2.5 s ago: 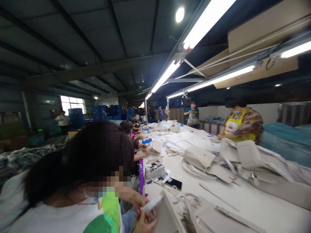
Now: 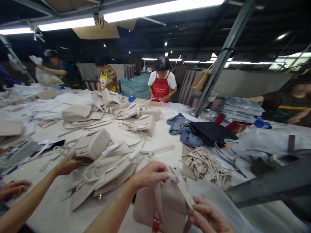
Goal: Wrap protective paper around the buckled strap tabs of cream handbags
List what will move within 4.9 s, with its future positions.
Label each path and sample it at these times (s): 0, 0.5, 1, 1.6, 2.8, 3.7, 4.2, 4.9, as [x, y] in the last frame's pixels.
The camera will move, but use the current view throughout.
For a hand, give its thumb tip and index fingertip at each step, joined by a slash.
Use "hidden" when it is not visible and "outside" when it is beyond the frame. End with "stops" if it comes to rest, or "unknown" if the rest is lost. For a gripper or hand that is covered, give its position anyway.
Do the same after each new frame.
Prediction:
cream handbag: [160, 204] [161, 195] [159, 189] [162, 200] [162, 200] [163, 195] stops
cream buckled strap tab: [187, 197] [167, 207] [176, 231] outside [165, 223] [166, 218] [166, 218] [171, 220]
left hand: [168, 178]/[168, 180] [167, 187]/[166, 175] [179, 202]/[176, 200] [167, 230]/[168, 221] outside/[164, 228] outside/[171, 221] outside/[167, 220] [169, 227]/[166, 219]
right hand: [198, 210]/[199, 208] [169, 192]/[170, 186] [172, 206]/[168, 207] outside outside/[163, 213] [172, 229]/[172, 211] [172, 232]/[172, 211] [170, 232]/[179, 232]

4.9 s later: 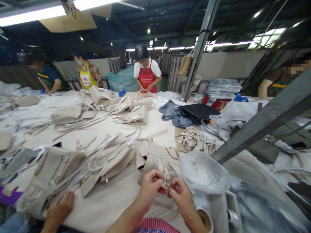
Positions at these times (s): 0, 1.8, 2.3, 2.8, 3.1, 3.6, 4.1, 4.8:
cream handbag: [159, 165] [160, 170] [159, 174] [160, 166] [159, 161] [158, 154] [153, 155] [153, 155]
cream buckled strap tab: [167, 179] [174, 208] [172, 228] [162, 202] [150, 190] [144, 176] [153, 168] [155, 174]
left hand: [165, 183]/[162, 179] [167, 191]/[167, 190] [175, 199]/[173, 201] [174, 168]/[169, 172] [169, 171]/[166, 176] [154, 154]/[152, 162] [159, 152]/[159, 157] [160, 157]/[161, 155]
right hand: [167, 188]/[174, 187] [176, 220]/[181, 226] unknown

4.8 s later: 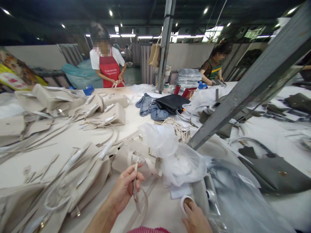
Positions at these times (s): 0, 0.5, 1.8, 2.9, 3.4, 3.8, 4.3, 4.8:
cream buckled strap tab: [136, 196] [138, 199] [135, 204] [130, 199] [134, 204] [126, 202] [129, 206] [122, 221]
white protective paper sheet: hidden hidden [177, 190] [174, 194] [159, 206] [138, 201] [135, 202] [124, 210]
left hand: [139, 171]/[141, 165] [142, 172]/[144, 169] [139, 178]/[141, 176] [139, 175]/[141, 175] [137, 174]/[137, 179] [134, 177]/[135, 185] [128, 175]/[134, 179] [121, 216]/[122, 211]
right hand: [186, 217]/[182, 206] [185, 204]/[185, 201] [179, 195]/[175, 196] [178, 193]/[179, 197] [163, 193]/[160, 191] [140, 188]/[137, 184] [131, 192]/[135, 183] [126, 199]/[129, 192]

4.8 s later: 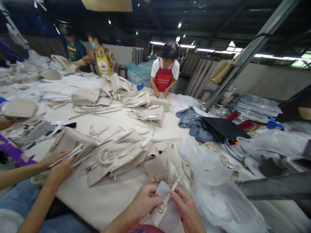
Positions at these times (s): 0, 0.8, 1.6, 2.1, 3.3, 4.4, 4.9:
cream buckled strap tab: [162, 207] [160, 210] [158, 207] [160, 205] [165, 208] [188, 224] [182, 214]
white protective paper sheet: [165, 199] [163, 218] [159, 216] [161, 219] [165, 223] [191, 227] [185, 220]
left hand: [163, 202]/[162, 199] [160, 215]/[157, 214] [156, 208]/[150, 212] [151, 216]/[158, 215] [161, 207]/[162, 212] [191, 213]/[186, 209] [187, 215]/[184, 204]
right hand: [170, 192]/[167, 188] [167, 195]/[166, 192] [166, 194]/[163, 196] [167, 193]/[162, 195] [167, 200]/[166, 188] outside/[191, 229] unknown

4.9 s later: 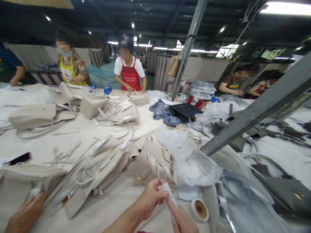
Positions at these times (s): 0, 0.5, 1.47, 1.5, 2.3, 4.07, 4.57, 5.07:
cream buckled strap tab: [166, 193] [163, 197] [156, 196] [156, 196] [157, 195] [152, 184] [152, 188] [150, 190]
white protective paper sheet: [169, 196] [165, 203] [155, 205] [155, 205] [156, 204] hidden hidden [145, 196]
left hand: [169, 191]/[167, 184] [161, 192]/[162, 187] [154, 191]/[157, 194] [154, 191]/[158, 195] [159, 191]/[157, 191] [155, 184]/[154, 191] [152, 187]/[155, 194] [148, 186]/[150, 189]

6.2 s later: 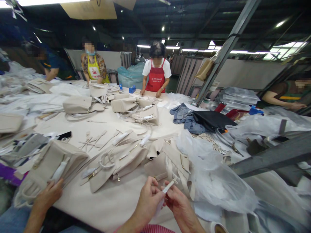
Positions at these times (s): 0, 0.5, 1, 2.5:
cream buckled strap tab: [163, 194] [164, 195] [161, 202] [165, 199]
left hand: [164, 194]/[157, 188] [164, 197]/[162, 195] [166, 196]/[159, 191] [170, 197]/[160, 194]
right hand: [168, 190]/[165, 182] [174, 180]/[164, 183] [168, 192]/[165, 184] [171, 189]/[161, 191]

